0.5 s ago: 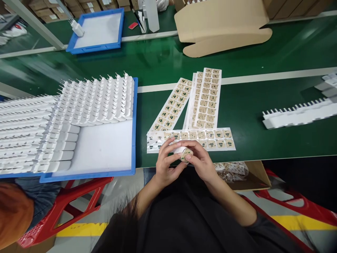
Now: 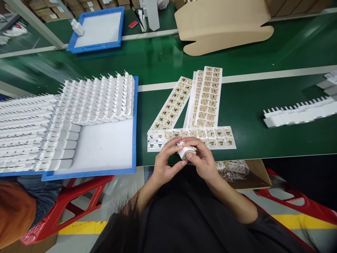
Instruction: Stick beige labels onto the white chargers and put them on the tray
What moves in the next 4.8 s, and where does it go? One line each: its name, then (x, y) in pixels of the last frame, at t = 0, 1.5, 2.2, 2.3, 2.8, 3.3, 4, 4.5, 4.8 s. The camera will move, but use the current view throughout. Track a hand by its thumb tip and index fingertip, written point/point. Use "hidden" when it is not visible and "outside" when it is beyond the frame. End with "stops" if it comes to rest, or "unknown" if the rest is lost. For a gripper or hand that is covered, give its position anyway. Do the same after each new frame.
white charger: (186, 151) (184, 154) (193, 160) (196, 162) (195, 161) (202, 166) (201, 170) (336, 140) (333, 134)
beige label: (189, 156) (186, 158) (201, 167) (207, 168) hidden hidden hidden hidden hidden
partly used sheet of beige labels: (192, 137) (192, 137) (192, 137) (192, 137) (192, 137) (192, 137) (192, 137) (192, 144) (193, 140)
left hand: (185, 162)/(182, 147) (182, 160)/(181, 145) (196, 172)/(194, 151) (199, 174)/(197, 153) (197, 175)/(195, 152) (204, 183)/(201, 156) (207, 172)/(204, 159) (195, 151)/(197, 145) (176, 141)/(179, 134)
right hand: (186, 153)/(183, 147) (187, 150)/(182, 147) (207, 169)/(204, 169) (216, 170)/(213, 170) (223, 161)/(224, 163) (245, 163)/(252, 160) (206, 179)/(203, 170) (327, 139)/outside (323, 135)/outside

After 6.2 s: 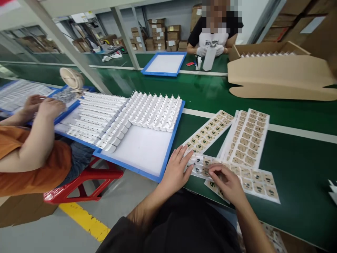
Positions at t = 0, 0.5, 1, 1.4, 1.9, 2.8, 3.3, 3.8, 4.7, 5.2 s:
white charger: hidden hidden hidden (151, 142) (165, 150) (199, 168) (208, 175) (206, 179) stops
beige label: hidden (207, 171) (206, 171) (205, 171) (205, 171) (199, 182) (211, 187) (212, 181) (210, 180) (209, 181)
left hand: (189, 162)/(191, 150) (126, 130)/(119, 120) (127, 128)/(121, 124) (160, 141)/(152, 135) (156, 144)/(163, 135) (205, 176)/(203, 163) (205, 181)/(210, 163) (209, 188)/(212, 169) stops
right hand: (212, 172)/(211, 173) (211, 174)/(210, 171) (210, 173)/(209, 172) (210, 173)/(208, 173) (210, 173)/(209, 173) (206, 180)/(204, 180) (219, 182)/(217, 183) (219, 177)/(218, 173) (216, 177)/(217, 172) (212, 176)/(214, 171)

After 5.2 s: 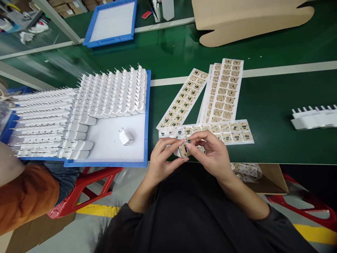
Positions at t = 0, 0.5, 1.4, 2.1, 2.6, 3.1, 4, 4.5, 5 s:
white charger: (184, 150) (183, 142) (183, 140) (183, 141) (184, 140) (184, 140) (183, 142) stops
beige label: (185, 150) (184, 142) (183, 140) (183, 142) (184, 143) (184, 145) stops
left hand: (187, 157)/(185, 140) (188, 148)/(184, 133) (185, 146)/(182, 133) (187, 147)/(183, 134) (185, 146)/(183, 133) (184, 146)/(182, 133) (188, 148)/(186, 136) stops
right hand: (188, 145)/(189, 139) (185, 136)/(183, 135) (188, 139)/(185, 133) (190, 141)/(187, 141) (188, 147)/(185, 147) (188, 149)/(186, 150) (188, 145)/(186, 146) (188, 145)/(185, 147) (188, 146)/(188, 149)

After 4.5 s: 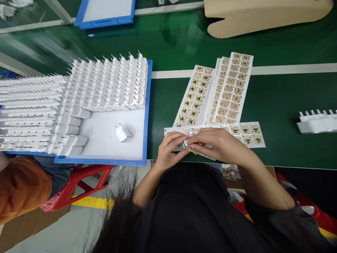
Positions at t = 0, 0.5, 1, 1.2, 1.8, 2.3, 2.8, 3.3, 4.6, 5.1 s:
white charger: (186, 143) (186, 143) (186, 143) (184, 143) (186, 141) (187, 144) (193, 147) (188, 150) (191, 148) (190, 146)
left hand: (192, 148)/(190, 137) (191, 149)/(190, 137) (187, 148)/(184, 135) (185, 148)/(183, 135) (187, 146)/(184, 134) (191, 149)/(187, 138) (194, 152)/(191, 141) (197, 156)/(191, 143) (195, 154)/(193, 147) (194, 152)/(191, 145)
right hand: (192, 146)/(188, 148) (192, 147)/(191, 150) (221, 131)/(219, 135) (239, 130)/(236, 133) (266, 120)/(262, 119) (267, 117)/(267, 117) (195, 152)/(192, 143) (197, 153)/(196, 153) (194, 147)/(194, 148) (194, 145)/(192, 144)

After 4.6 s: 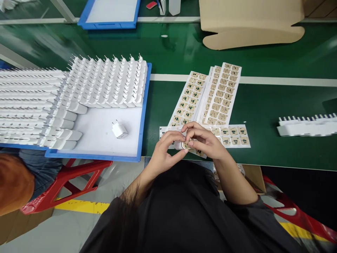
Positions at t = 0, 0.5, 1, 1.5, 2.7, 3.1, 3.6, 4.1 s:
white charger: (184, 144) (183, 142) (182, 143) (181, 143) (184, 141) stops
beige label: (186, 145) (184, 143) (184, 144) hidden (186, 142) (184, 138) stops
left hand: (187, 150)/(185, 142) (186, 147)/(183, 141) (185, 148)/(184, 141) (185, 146)/(186, 140) (184, 145)/(184, 139) (182, 142)/(180, 137) stops
right hand: (186, 142)/(186, 144) (186, 141)/(184, 140) (185, 144)/(185, 145) (183, 144)/(187, 144) (188, 142)/(186, 142) (251, 122)/(249, 122) (249, 123)/(244, 124) (247, 122)/(244, 125)

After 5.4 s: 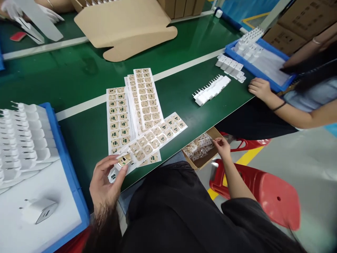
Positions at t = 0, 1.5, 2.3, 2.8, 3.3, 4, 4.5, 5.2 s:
white charger: (122, 162) (122, 164) (119, 165) (119, 167) (122, 171) (131, 191) (115, 181) (118, 168)
beige label: (124, 160) (124, 162) (121, 163) (122, 164) (125, 169) (133, 193) (115, 183) (118, 170)
left hand: (126, 165)/(117, 163) (126, 167)/(116, 165) (124, 169)/(113, 167) (123, 170)/(114, 169) (126, 175)/(118, 172) (136, 198)/(126, 193) (116, 192)/(108, 182) (122, 173)/(112, 169)
right hand: (213, 139)/(215, 141) (206, 138)/(206, 141) unknown

